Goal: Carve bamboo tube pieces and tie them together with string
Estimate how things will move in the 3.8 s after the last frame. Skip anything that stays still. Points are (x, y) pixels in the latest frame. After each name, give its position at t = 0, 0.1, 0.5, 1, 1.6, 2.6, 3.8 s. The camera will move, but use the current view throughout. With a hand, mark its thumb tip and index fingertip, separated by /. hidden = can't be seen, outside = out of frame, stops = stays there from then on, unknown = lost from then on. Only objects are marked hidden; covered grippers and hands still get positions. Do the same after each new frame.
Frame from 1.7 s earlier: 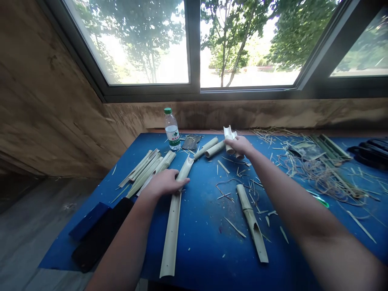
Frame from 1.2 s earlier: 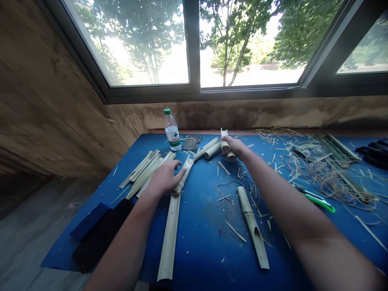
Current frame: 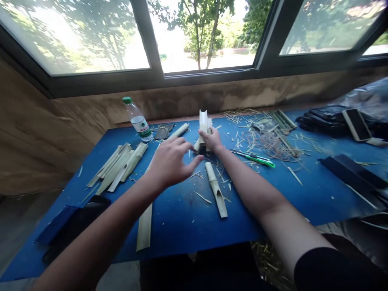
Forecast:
bunch of short carved bamboo tubes: (204, 131) (205, 130) (204, 132) (204, 133) (215, 123) (209, 126) (202, 124)
short notched bamboo tube: (178, 133) (178, 133) (178, 133) (178, 133) (176, 133) (179, 165) (167, 138)
short notched bamboo tube: (198, 143) (198, 144) (198, 145) (197, 146) (205, 135) (203, 136) (196, 143)
left hand: (204, 159)/(195, 155) (241, 170)/(236, 160) (314, 230)/(313, 233) (232, 229)/(218, 231) (174, 140)/(170, 135) (180, 165)/(180, 154) (183, 143)/(178, 145)
right hand: (200, 129)/(202, 128) (200, 130)/(202, 129) (200, 130)/(201, 130) (200, 130)/(201, 129) (210, 121)/(210, 121) (207, 122)/(205, 124) (195, 131)/(204, 132)

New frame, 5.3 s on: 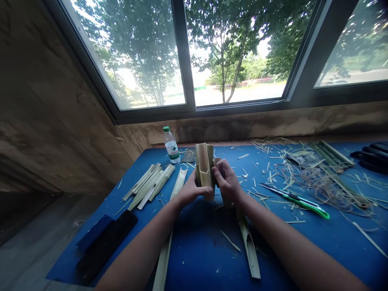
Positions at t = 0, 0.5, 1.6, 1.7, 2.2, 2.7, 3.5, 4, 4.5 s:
short notched bamboo tube: (204, 170) (201, 166) (200, 166) (200, 166) (199, 166) (200, 166) (188, 162) (203, 167) (199, 163)
short notched bamboo tube: hidden (194, 159) (194, 159) (193, 158) (192, 158) (194, 158) (181, 147) (196, 160) (205, 159)
left hand: (214, 190)/(208, 169) (210, 186)/(203, 169) (208, 184)/(201, 169) (208, 182)/(200, 167) (207, 183)/(200, 168) (207, 185)/(202, 169) (206, 183)/(201, 163) (209, 185)/(202, 169) (207, 177)/(202, 169)
right hand: (214, 168)/(218, 173) (216, 169)/(219, 170) (206, 177)/(211, 179) (208, 175)/(211, 177) (208, 180)/(210, 183) (208, 180)/(210, 182) (210, 179)/(206, 178) (210, 173)/(214, 177) (213, 170)/(206, 166)

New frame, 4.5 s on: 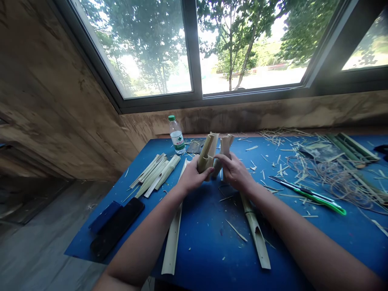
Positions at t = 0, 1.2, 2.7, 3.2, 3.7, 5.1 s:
long split bamboo tied to a tube with string: (176, 218) (176, 218) (167, 207) (156, 248) (131, 247) (122, 270)
bunch of short carved bamboo tubes: (224, 154) (225, 163) (246, 150) (241, 155) (238, 160) (212, 161)
short notched bamboo tube: (206, 154) (225, 168) (247, 143) (243, 147) (240, 151) (192, 153)
short notched bamboo tube: (212, 150) (219, 152) (235, 150) (231, 158) (227, 165) (191, 158)
left hand: (215, 169)/(208, 160) (214, 179)/(212, 164) (170, 220)/(163, 214) (147, 260)/(148, 244) (130, 262)/(134, 247) outside/(128, 262)
right hand: (221, 161)/(214, 157) (218, 171)/(216, 168) (246, 145)/(247, 144) unknown

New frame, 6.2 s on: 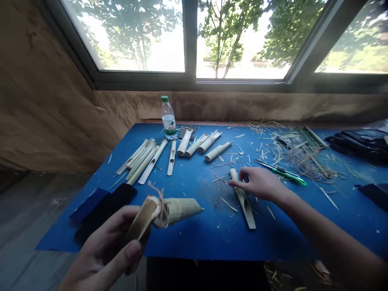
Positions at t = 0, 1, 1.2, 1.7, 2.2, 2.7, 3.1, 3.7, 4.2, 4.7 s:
long split bamboo tied to a tube with string: (158, 210) (194, 155) (189, 159) (194, 168) (191, 177) (187, 178) (186, 180) (169, 179) (172, 178) (172, 178)
slim bamboo tube with slanted oval cut: (243, 199) (223, 168) (223, 176) (229, 178) (220, 153) (213, 152) (217, 153) stops
left hand: (135, 236)/(145, 210) (205, 162)/(199, 156) (194, 168)/(194, 163) (198, 180)/(189, 177) (198, 182)/(187, 181) (197, 184)/(184, 180) (197, 185)/(182, 180) (173, 181)/(166, 178) (193, 140)/(191, 135) (202, 142)/(203, 139)
right hand: (230, 183)/(243, 184) (220, 170)/(216, 162) (216, 179)/(213, 168) (217, 174)/(217, 161) (212, 142)/(215, 142) (207, 144)/(214, 146) (209, 148)/(216, 152) (227, 155)/(226, 155) (210, 139)/(215, 137) (219, 135)/(223, 135)

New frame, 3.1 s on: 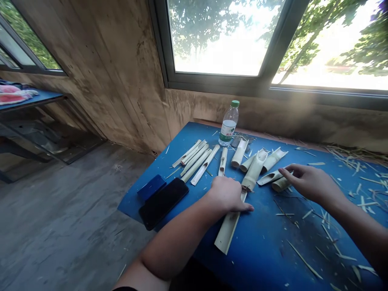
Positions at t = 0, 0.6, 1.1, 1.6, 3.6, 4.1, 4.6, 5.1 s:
long split bamboo tied to a tube with string: (241, 198) (224, 190) (231, 191) stops
bunch of short carved bamboo tubes: (276, 167) (276, 167) (276, 167) (276, 167) (371, 202) (348, 205) (336, 221) (345, 233)
short notched bamboo tube: (248, 162) (248, 162) (248, 162) (255, 154) (271, 182) (283, 187) (273, 187) (311, 218)
short notched bamboo tube: (239, 153) (239, 153) hidden hidden (271, 206) (283, 213) (281, 211) (301, 189)
left hand: (259, 212)/(234, 195) (229, 195)/(219, 187) (257, 154)/(253, 148) (264, 158)/(264, 155) (288, 159)/(283, 163) (290, 167)/(291, 169) (293, 170)/(296, 174) (347, 199)/(339, 216)
right hand: (278, 170)/(283, 175) (307, 188)/(301, 185) (276, 157)/(280, 156) (293, 157)/(296, 157) outside/(351, 180) (373, 181)/(330, 178) (336, 190)/(306, 195) (338, 217)/(294, 187)

